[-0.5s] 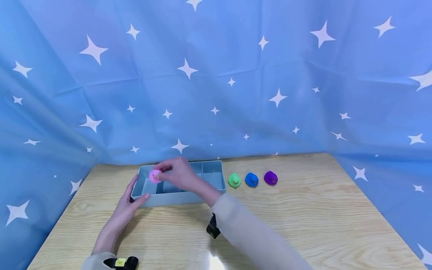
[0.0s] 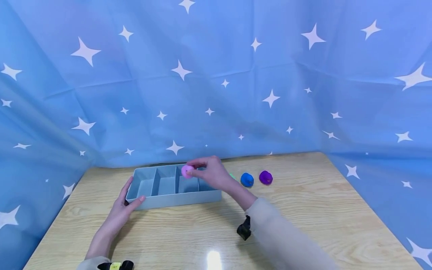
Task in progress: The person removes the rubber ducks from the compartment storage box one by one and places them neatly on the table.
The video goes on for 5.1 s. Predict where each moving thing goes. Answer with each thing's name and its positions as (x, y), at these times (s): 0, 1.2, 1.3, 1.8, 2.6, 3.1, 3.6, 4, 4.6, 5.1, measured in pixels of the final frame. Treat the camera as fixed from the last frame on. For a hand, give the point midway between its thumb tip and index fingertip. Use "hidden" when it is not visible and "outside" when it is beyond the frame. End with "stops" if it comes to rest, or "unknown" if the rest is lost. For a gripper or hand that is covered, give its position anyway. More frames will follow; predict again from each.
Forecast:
pink rubber duck: (187, 172) (259, 168) (262, 169) (274, 173) (282, 175) stops
right hand: (192, 169) (265, 167) (269, 168) (281, 172) (290, 173) (291, 174) (291, 174) (291, 174) (291, 174) (292, 170)

